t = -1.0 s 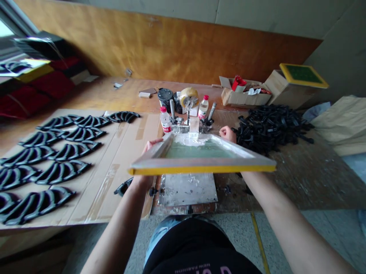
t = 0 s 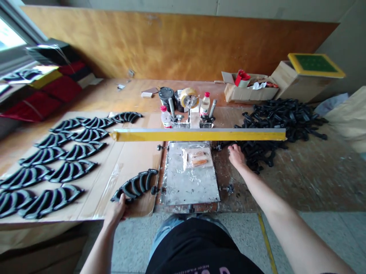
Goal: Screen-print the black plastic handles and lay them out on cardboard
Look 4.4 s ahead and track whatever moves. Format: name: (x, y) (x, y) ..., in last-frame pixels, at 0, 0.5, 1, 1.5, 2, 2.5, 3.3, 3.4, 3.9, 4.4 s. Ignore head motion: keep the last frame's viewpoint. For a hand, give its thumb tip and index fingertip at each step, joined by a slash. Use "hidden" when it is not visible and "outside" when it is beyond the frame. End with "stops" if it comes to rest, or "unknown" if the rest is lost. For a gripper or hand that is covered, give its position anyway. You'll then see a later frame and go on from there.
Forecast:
screen-printing frame with green mesh: (197, 135) (197, 134) (194, 173) (193, 171) (194, 172) (196, 155) (223, 128) stops
small ink-covered squeegee: (194, 119) (194, 119) (194, 119) (190, 156) (194, 163) (196, 121) stops
nested bunch of black plastic handles: (137, 185) (137, 185) (137, 185) (137, 185) (137, 185) (137, 185) (103, 196) (98, 197) (84, 180) (69, 174)
black plastic handle: (145, 186) (116, 198) (116, 198) (116, 198) (116, 198) (116, 198) (116, 198) (116, 198) (105, 188) (100, 185)
black plastic handle: (232, 148) (192, 158) hidden hidden hidden hidden (118, 206) (111, 213) (102, 192) (97, 190)
right hand: (232, 153)/(228, 151) (196, 162)/(192, 159) (210, 138)/(209, 130) (195, 160)/(193, 161) (195, 163)/(191, 163) (217, 129)/(215, 125) (145, 193)/(144, 188) (140, 191)/(141, 187) (126, 185)/(132, 180) (123, 185)/(127, 180)

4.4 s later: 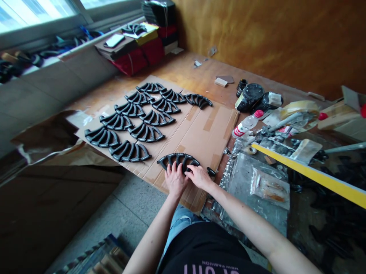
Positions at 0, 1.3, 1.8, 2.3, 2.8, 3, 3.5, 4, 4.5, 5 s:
screen-printing frame with green mesh: (309, 171) (309, 171) (309, 171) (309, 171) (309, 171) (309, 171) (285, 163) (262, 179) (245, 191) (254, 198)
small ink-covered squeegee: (306, 151) (306, 151) (306, 151) (306, 151) (306, 151) (306, 151) (306, 151) (306, 151) (286, 199) (292, 175)
nested bunch of black plastic handles: (182, 161) (195, 102) (217, 121) stops
black plastic handle: (170, 162) (184, 107) hidden hidden hidden hidden hidden hidden hidden hidden
black plastic handle: (163, 164) (180, 107) hidden hidden hidden hidden hidden hidden hidden hidden
black plastic handle: hidden hidden hidden (305, 233) (274, 191) (257, 182) (253, 181) hidden hidden hidden
left hand: (187, 173)/(181, 165) (195, 126)/(192, 118) unknown
right hand: (185, 172)/(187, 167) (185, 170)/(188, 160) (292, 202)/(286, 194) (308, 231)/(314, 229) (291, 203)/(287, 196) (275, 195)/(269, 188) (260, 195)/(261, 180) (315, 183)/(323, 172) (283, 199)/(280, 201) (285, 179)/(286, 167)

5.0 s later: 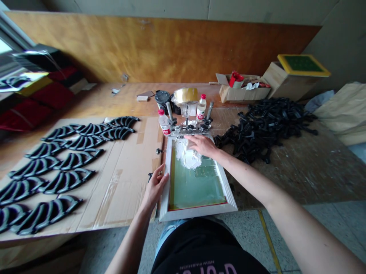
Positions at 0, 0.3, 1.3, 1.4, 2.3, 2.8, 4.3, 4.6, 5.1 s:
screen-printing frame with green mesh: (196, 174) (195, 153) (187, 139) (187, 139) (195, 173) (195, 172) (186, 141) (189, 138) (195, 174)
small ink-covered squeegee: (190, 143) (192, 124) (192, 124) (192, 124) (192, 148) (194, 163) (192, 123) stops
black plastic handle: hidden hidden (211, 158) (198, 160) hidden hidden hidden hidden (136, 188)
black plastic handle: hidden hidden hidden hidden hidden hidden (230, 159) (194, 159) hidden
left hand: (168, 174)/(165, 166) (147, 147)/(159, 145) unknown
right hand: (191, 148)/(187, 140) (217, 130)/(217, 128) (212, 161)/(210, 159) (199, 163)/(198, 162) (193, 152)/(192, 152) (194, 164)/(192, 165) (226, 162)/(224, 156) (193, 163)/(191, 161) (208, 138)/(208, 130)

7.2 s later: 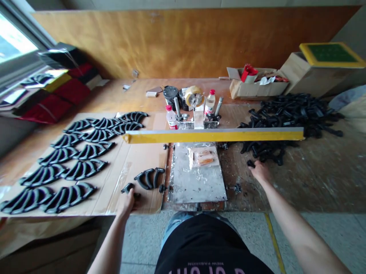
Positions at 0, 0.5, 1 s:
screen-printing frame with green mesh: (209, 135) (209, 135) (202, 172)
black plastic handle: (253, 164) (202, 157) hidden
left hand: (134, 186)/(138, 194) (153, 146)/(156, 148) (167, 162)/(172, 159)
right hand: (251, 166)/(254, 164) (203, 160)/(198, 158) (223, 140)/(220, 135)

